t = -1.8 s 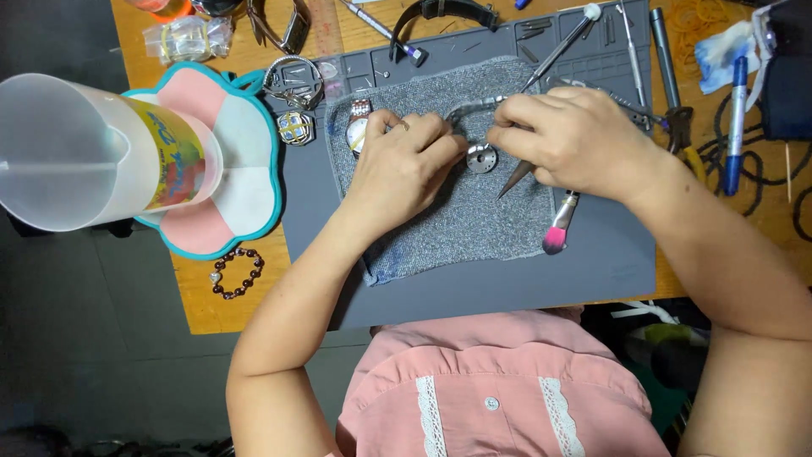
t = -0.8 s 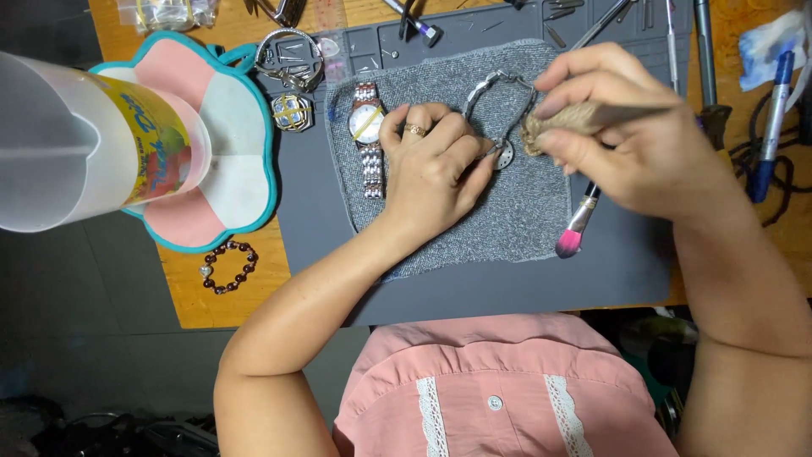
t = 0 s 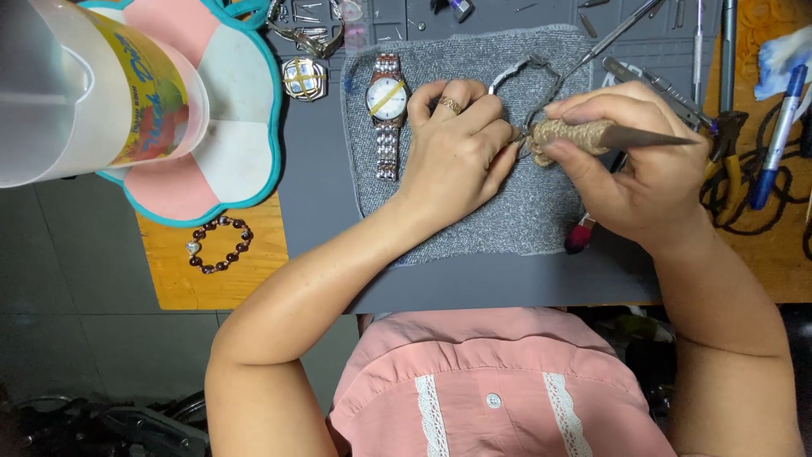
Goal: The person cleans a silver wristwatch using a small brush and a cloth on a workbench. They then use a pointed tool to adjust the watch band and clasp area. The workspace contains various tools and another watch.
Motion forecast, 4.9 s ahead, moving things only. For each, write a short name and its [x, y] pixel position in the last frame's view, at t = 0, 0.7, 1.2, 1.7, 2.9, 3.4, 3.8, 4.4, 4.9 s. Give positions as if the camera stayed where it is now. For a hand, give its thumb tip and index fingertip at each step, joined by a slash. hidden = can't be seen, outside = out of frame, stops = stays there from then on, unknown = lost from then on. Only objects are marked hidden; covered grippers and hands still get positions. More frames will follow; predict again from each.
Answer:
silver metal link watch band: [524, 84] [524, 143] [525, 193] [527, 154] [561, 71] [548, 70] [541, 67] [531, 67] [530, 62]
pointed tool with twine-wrapped handle: [596, 135] [645, 131] [607, 137] [611, 148] [727, 52] [678, 63] [649, 76] [571, 119] [584, 102]
left hand: [519, 140]/[505, 142] [548, 182]/[546, 167] [508, 130]/[521, 153] [530, 180]/[536, 160] [542, 117]/[542, 107] [528, 120]/[528, 107] [524, 123]/[524, 114] stops
right hand: [543, 132]/[558, 106] [608, 124]/[605, 93] [561, 154]/[555, 142] [576, 147]/[570, 133] [704, 18]/[711, 52] [627, 92]/[648, 52] [610, 96]/[623, 63] [546, 132]/[553, 94] [556, 119]/[565, 88]

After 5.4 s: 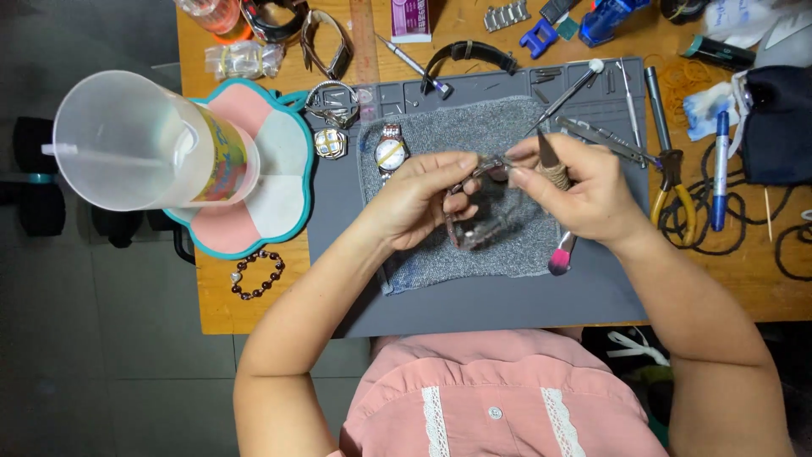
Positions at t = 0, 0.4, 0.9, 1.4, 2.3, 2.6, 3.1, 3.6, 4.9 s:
silver metal link watch band: [486, 201] [485, 196] [505, 189] [508, 189] [503, 188] stops
pointed tool with twine-wrapped handle: [551, 165] [553, 164] [547, 155] [629, 94] [547, 141] [543, 141] [541, 141] [539, 143] [554, 141]
left hand: [473, 164]/[494, 162] [474, 192]/[484, 155] [494, 181]/[498, 168] [498, 175]/[496, 167] stops
right hand: [512, 172]/[509, 148] [526, 174]/[520, 161] [535, 171]/[524, 164] [629, 120]/[614, 70] [512, 158]/[521, 147] [508, 157]/[515, 145] [506, 157]/[515, 146] [508, 160]/[510, 147] [513, 150]/[520, 150]

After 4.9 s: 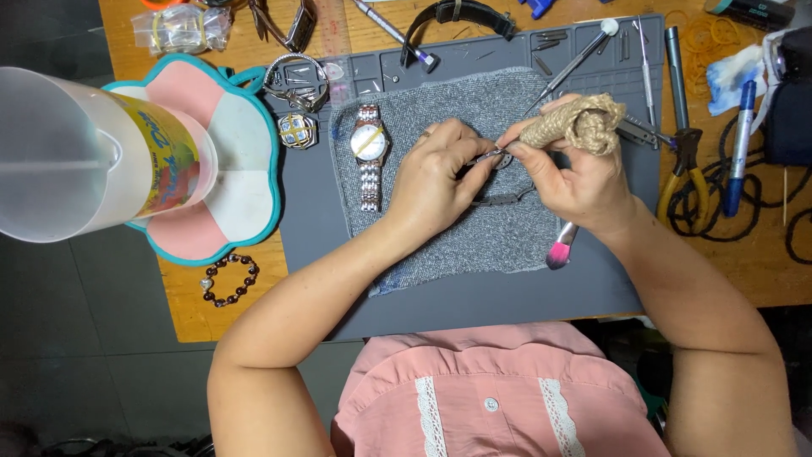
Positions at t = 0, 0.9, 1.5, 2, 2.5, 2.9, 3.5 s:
silver metal link watch band: [497, 178] [495, 190] [495, 206] [514, 171] [507, 163] [501, 137] [487, 91]
pointed tool with twine-wrapped handle: [562, 127] [544, 158] [542, 165] [508, 221] [555, 177] [637, 102] [587, 96]
left hand: [494, 160]/[492, 152] [494, 163]/[492, 155] [505, 179]/[512, 171] [497, 178]/[520, 158] [489, 168]/[510, 151] [497, 153]/[506, 131] [507, 139]/[499, 137]
right hand: [513, 138]/[522, 138] [507, 154]/[532, 135] [528, 191]/[517, 194] [541, 199]/[515, 186] [514, 193]/[523, 181] [606, 102]/[592, 105] [549, 118]/[544, 140]

